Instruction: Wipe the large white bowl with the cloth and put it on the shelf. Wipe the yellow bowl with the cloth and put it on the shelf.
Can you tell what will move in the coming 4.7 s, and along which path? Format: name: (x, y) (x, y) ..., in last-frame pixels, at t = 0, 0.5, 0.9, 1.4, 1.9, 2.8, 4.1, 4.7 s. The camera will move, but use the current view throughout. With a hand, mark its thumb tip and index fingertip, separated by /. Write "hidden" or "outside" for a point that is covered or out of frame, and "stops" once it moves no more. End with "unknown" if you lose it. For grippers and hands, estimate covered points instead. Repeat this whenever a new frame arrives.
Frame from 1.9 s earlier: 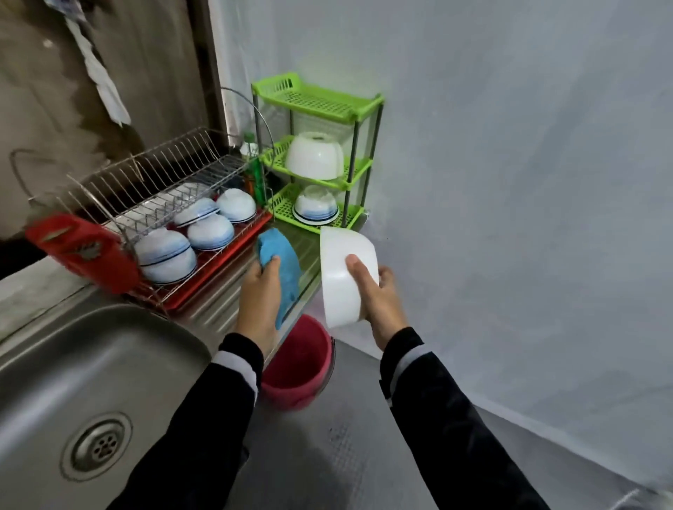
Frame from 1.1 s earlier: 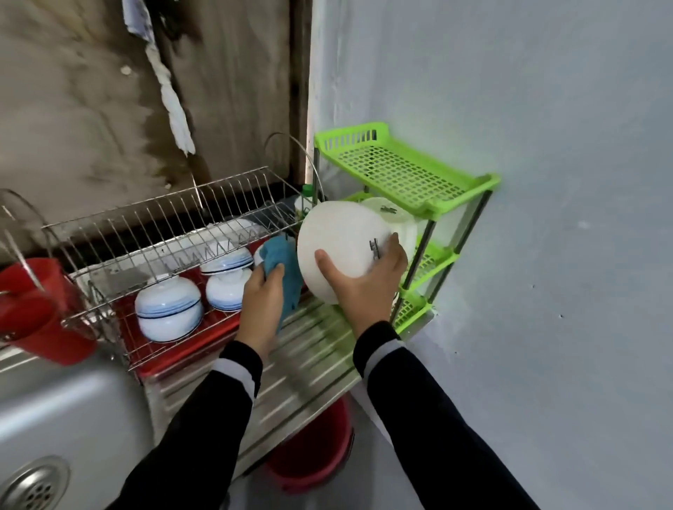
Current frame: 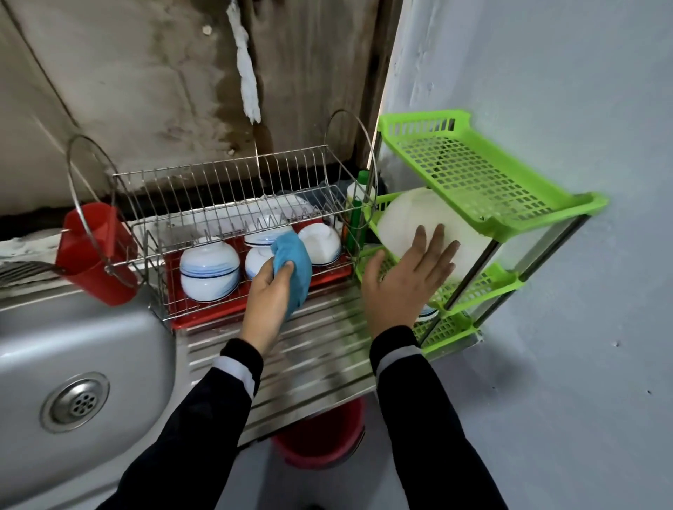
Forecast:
blue cloth: (293, 265) (172, 317) outside outside hidden hidden hidden hidden
large white bowl: (429, 229) (435, 249) hidden hidden hidden hidden hidden hidden
left hand: (290, 259)/(296, 252) (168, 309)/(178, 301) outside outside unknown
right hand: (384, 253)/(420, 230) (243, 317)/(268, 287) outside/(25, 395) outside outside unknown

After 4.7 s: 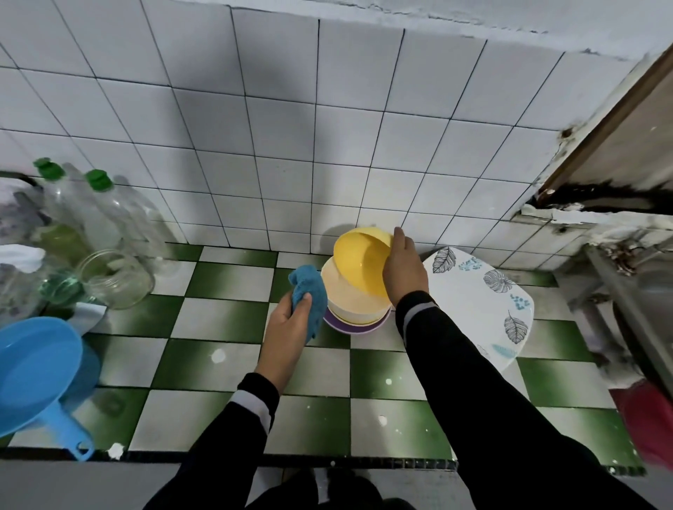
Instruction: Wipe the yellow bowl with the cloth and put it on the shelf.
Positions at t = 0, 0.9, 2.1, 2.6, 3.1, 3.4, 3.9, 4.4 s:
blue cloth: (309, 294) (320, 313) (481, 336) (482, 348) (521, 332) (489, 329) (474, 321) (520, 374)
yellow bowl: (364, 260) (383, 275) (447, 344) (482, 333) (483, 341) (489, 346) (498, 354) (500, 346)
left hand: (308, 289)/(317, 285) (316, 305)/(324, 300) (507, 362)/(488, 336) (536, 381)/(475, 336) (539, 370)/(546, 352) (495, 329)/(485, 313) (478, 352)/(474, 313) (524, 396)/(525, 388)
right hand: (401, 258)/(399, 230) (424, 291)/(424, 253) (496, 334)/(470, 342) (528, 335)/(460, 330) (533, 335)/(509, 333) unknown

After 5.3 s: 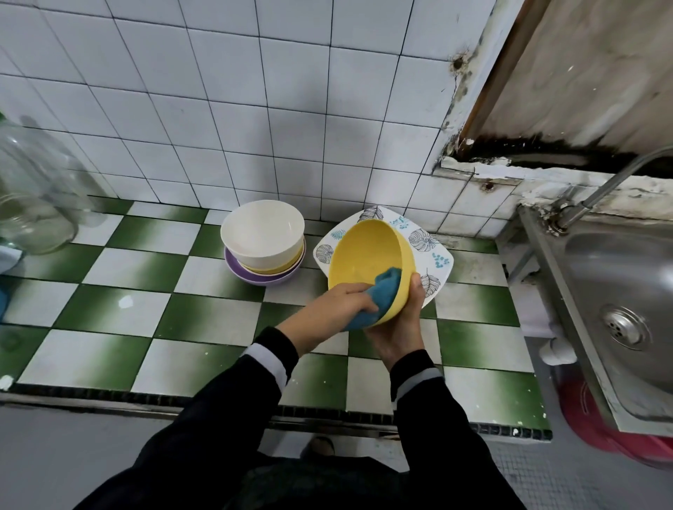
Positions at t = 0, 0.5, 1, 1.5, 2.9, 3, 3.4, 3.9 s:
blue cloth: (380, 294) (327, 239) (352, 288) (345, 259) (291, 270) (301, 245) (361, 227) (368, 246)
yellow bowl: (370, 268) (338, 274) (360, 270) (342, 282) (387, 254) (382, 260) (367, 285) (368, 298)
left hand: (376, 307)/(384, 310) (363, 262)/(341, 233) (350, 307)/(350, 293) (374, 271)/(378, 272) (291, 262)/(293, 255) (312, 256)/(315, 245) (352, 248)/(357, 232) (355, 265)/(361, 246)
right hand: (405, 278)/(360, 272) (371, 270)/(332, 258) (383, 275)/(346, 267) (364, 278)/(332, 270) (430, 255)/(419, 241) (408, 256)/(403, 242) (383, 271)/(370, 259) (381, 274)/(366, 272)

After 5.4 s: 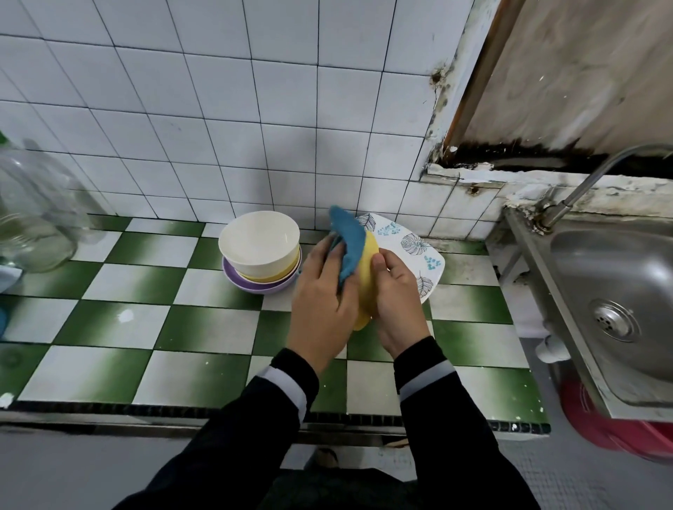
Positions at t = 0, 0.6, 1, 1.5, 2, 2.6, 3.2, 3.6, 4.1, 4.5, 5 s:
blue cloth: (348, 238) (313, 259) (341, 264) (307, 245) (327, 262) (319, 281) (291, 274) (297, 302) (358, 286) (370, 319) (332, 289)
yellow bowl: (364, 279) (367, 288) (362, 269) (359, 272) (362, 283) (361, 281) (350, 292) (359, 299) (345, 301) (355, 297) (355, 303)
left hand: (351, 267)/(343, 240) (310, 257)/(312, 246) (347, 293)/(338, 261) (311, 266)/(318, 256) (325, 281)/(332, 270) (345, 309)/(328, 273) (307, 270)/(303, 260) (301, 275)/(305, 271) (354, 314)/(360, 283) (372, 332)/(366, 336) (320, 266)/(331, 263)
right hand: (372, 255)/(358, 257) (406, 258)/(400, 253) (397, 269)/(386, 260) (397, 265)/(394, 264) (394, 265)/(391, 265) (392, 264)/(393, 255) (397, 274)/(355, 290) (408, 279)/(350, 288) (388, 284)/(336, 290) (399, 284)/(350, 299) (389, 286)/(341, 292)

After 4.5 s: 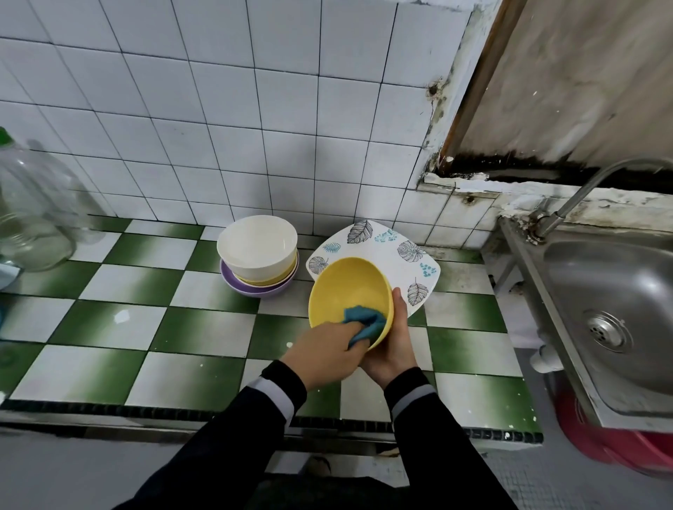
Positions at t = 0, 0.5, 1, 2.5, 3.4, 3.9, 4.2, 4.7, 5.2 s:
blue cloth: (365, 323) (327, 292) (326, 275) outside outside outside outside outside outside
yellow bowl: (350, 301) (350, 307) (402, 307) outside outside outside outside outside outside
left hand: (366, 335)/(361, 339) (316, 269)/(327, 267) (339, 272)/(329, 259) outside outside outside outside outside outside
right hand: (394, 289)/(345, 302) (384, 290)/(337, 295) (441, 298)/(410, 293) outside outside outside outside outside outside

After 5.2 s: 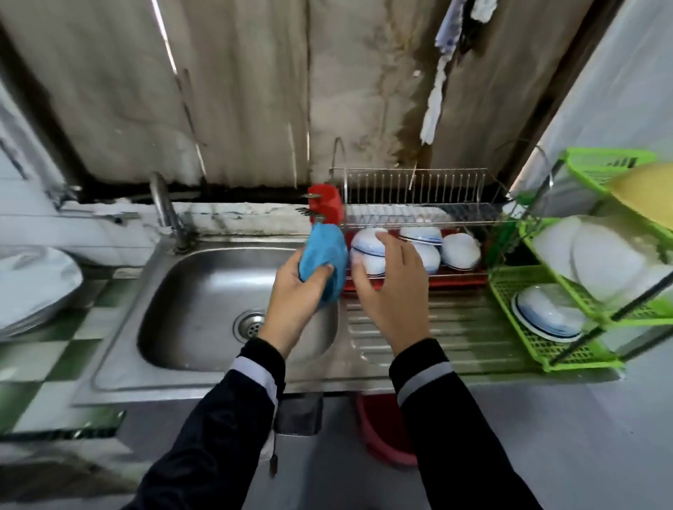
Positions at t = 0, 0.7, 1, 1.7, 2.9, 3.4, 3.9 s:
blue cloth: (325, 256) outside outside outside outside outside outside
left hand: (326, 264)/(329, 249) outside outside outside outside outside outside
right hand: (357, 261)/(376, 241) (25, 403)/(64, 361) outside outside outside outside outside

